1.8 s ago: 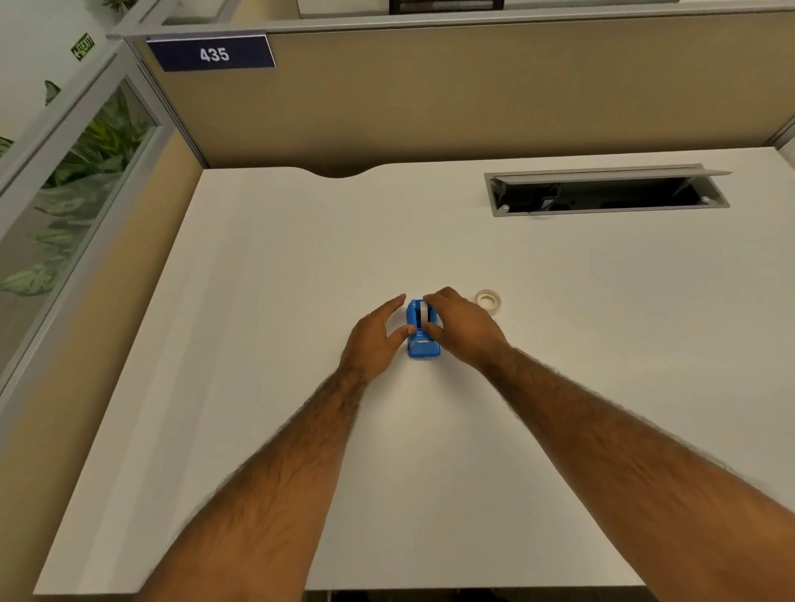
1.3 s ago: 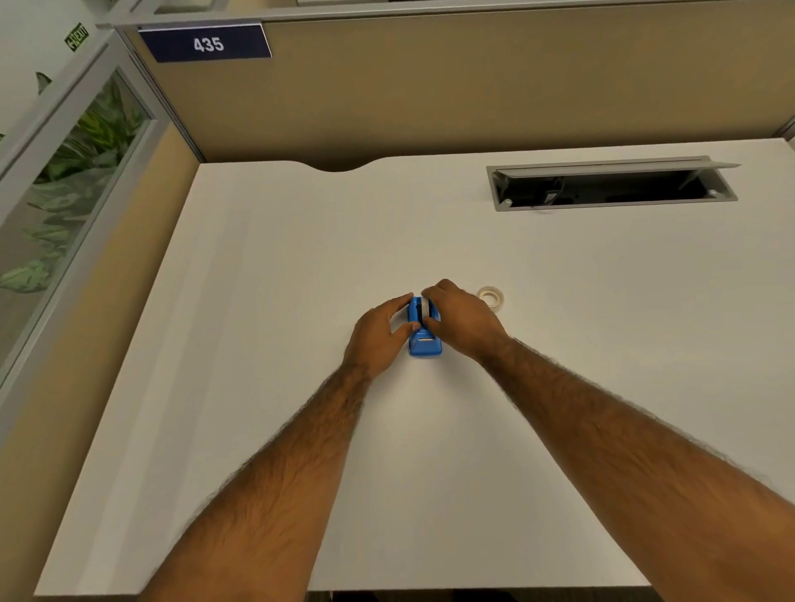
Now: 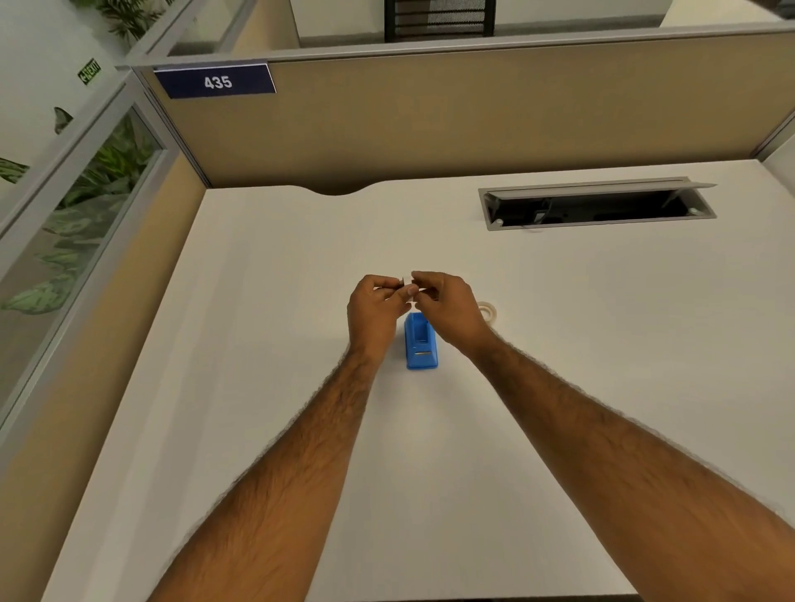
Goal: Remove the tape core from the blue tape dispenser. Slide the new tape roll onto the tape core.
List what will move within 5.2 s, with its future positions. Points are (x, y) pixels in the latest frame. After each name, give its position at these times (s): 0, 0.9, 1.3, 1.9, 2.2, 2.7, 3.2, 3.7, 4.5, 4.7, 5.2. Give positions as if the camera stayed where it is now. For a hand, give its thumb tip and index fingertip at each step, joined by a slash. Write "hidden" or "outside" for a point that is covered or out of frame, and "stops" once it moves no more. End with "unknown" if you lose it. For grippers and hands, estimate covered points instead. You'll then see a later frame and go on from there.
small white tape roll: (409, 287) (401, 283) (399, 283) hidden hidden hidden (410, 255) (412, 262) stops
black tape core: (404, 284) hidden hidden hidden hidden (410, 281) (411, 289) (414, 295) stops
left hand: (412, 288)/(398, 286) (401, 279)/(394, 275) (400, 282)/(397, 276) (400, 279)/(399, 278) (396, 278)/(397, 275) (400, 271)/(389, 262) (419, 262)/(411, 243) (420, 273)/(412, 246) (398, 280)/(405, 295) (403, 288)/(407, 294) (406, 289)/(411, 297)
right hand: (419, 293)/(417, 274) (410, 280)/(405, 273) (405, 281)/(406, 277) (405, 285)/(405, 278) (404, 281)/(400, 274) (416, 289)/(418, 277) (417, 295)/(413, 283) (422, 302)/(418, 290) (418, 304)/(412, 291) (414, 302)/(409, 289) (422, 296)/(416, 287)

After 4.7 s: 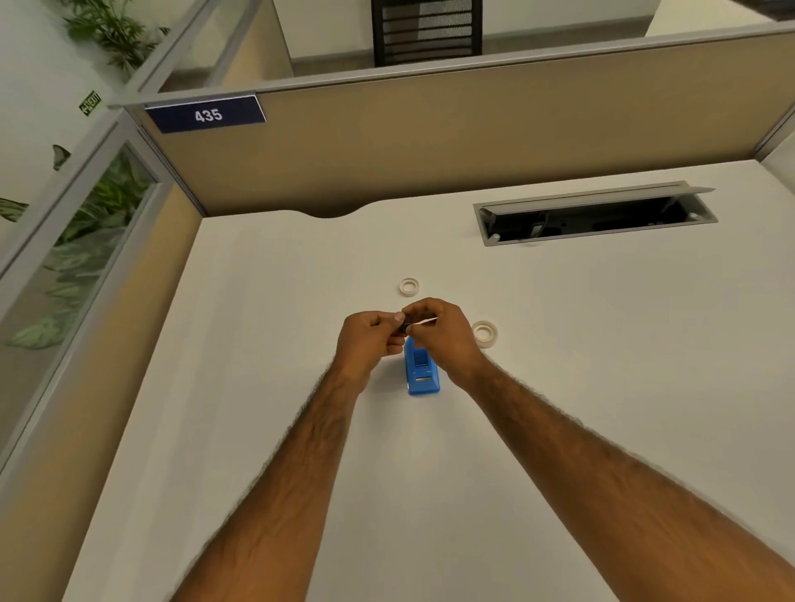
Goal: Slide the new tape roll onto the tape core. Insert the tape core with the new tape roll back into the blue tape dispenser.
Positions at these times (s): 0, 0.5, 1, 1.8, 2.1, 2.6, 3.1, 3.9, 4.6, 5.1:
black tape core: (405, 326) (409, 323) (406, 321) (407, 311) (408, 309) (402, 303) (406, 316) (417, 332) (417, 343) (416, 349)
larger cream tape roll: (483, 333) (483, 333) (475, 325) (458, 310) (421, 306) (411, 303) (412, 313) (422, 330) (422, 343) (421, 347)
left hand: (399, 313)/(404, 319) (402, 315)/(408, 322) (399, 326)/(398, 317) (404, 318)/(402, 304) (405, 313)/(405, 302) (401, 305)/(401, 296) (403, 311)/(405, 305) (409, 331)/(409, 321) (430, 402)/(392, 336) (428, 391)/(396, 337)
right hand: (411, 327)/(406, 314) (419, 321)/(412, 311) (478, 312)/(468, 304) (451, 313)/(451, 292) (420, 320)/(416, 283) (411, 320)/(407, 284) (410, 329)/(403, 294) (422, 347)/(418, 320) (423, 360)/(418, 330) (422, 361)/(419, 333)

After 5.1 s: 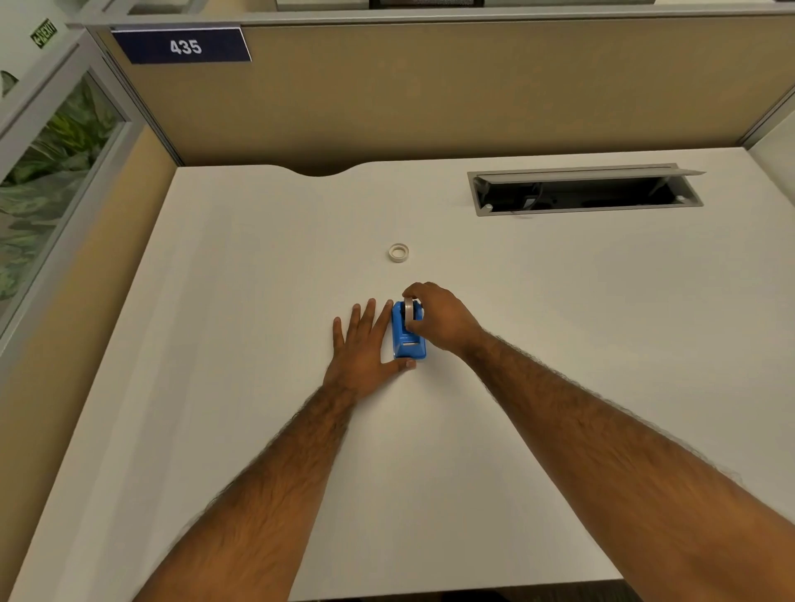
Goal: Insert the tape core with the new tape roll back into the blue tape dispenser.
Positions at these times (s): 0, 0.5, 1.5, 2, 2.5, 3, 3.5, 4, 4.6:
left hand: (415, 356)/(384, 302) (414, 358)/(383, 303) (408, 313)/(398, 298) (414, 316)/(401, 298) (415, 326)/(401, 300) (416, 319)/(405, 300) (417, 328)/(403, 303) stops
right hand: (410, 326)/(408, 298) (408, 330)/(408, 303) (413, 300)/(409, 300) (411, 301)/(410, 303) (420, 293)/(417, 298) (414, 302)/(416, 302) (415, 295)/(417, 299) (413, 300)/(416, 302) (418, 294)/(419, 300)

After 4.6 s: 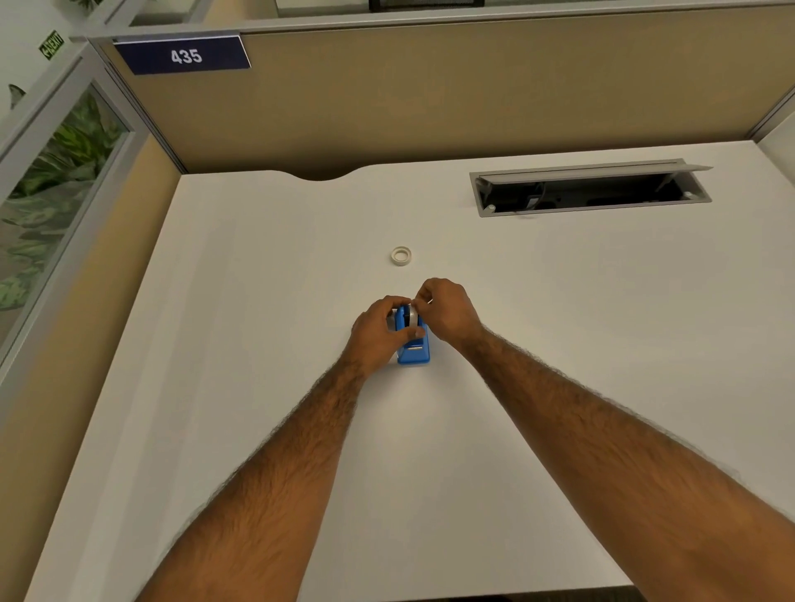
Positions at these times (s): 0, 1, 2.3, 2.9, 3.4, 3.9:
right hand: (421, 298)/(422, 304) (416, 305)/(420, 307) (416, 314)/(413, 306) (413, 323)/(414, 309) (414, 310)/(413, 308) (415, 314)/(414, 312)

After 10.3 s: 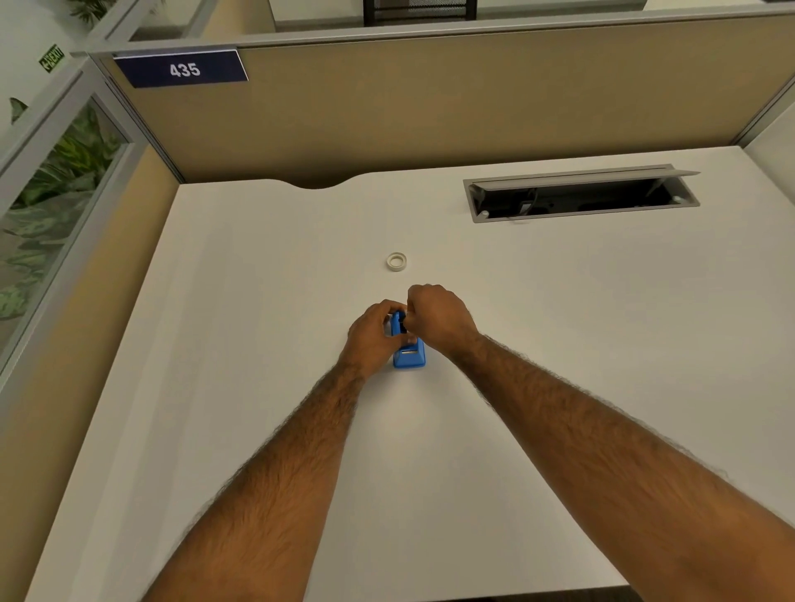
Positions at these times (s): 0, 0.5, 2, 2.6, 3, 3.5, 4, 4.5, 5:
left hand: (416, 340)/(403, 314) (388, 328)/(397, 304) (391, 341)/(394, 304) (416, 363)/(397, 307) stops
right hand: (414, 318)/(417, 315) (412, 328)/(415, 326) (412, 333)/(408, 335) (415, 341)/(412, 341) (416, 352)/(411, 351) (417, 360)/(411, 360) (416, 363)/(410, 362) (421, 363)/(414, 365) (420, 356)/(428, 367)

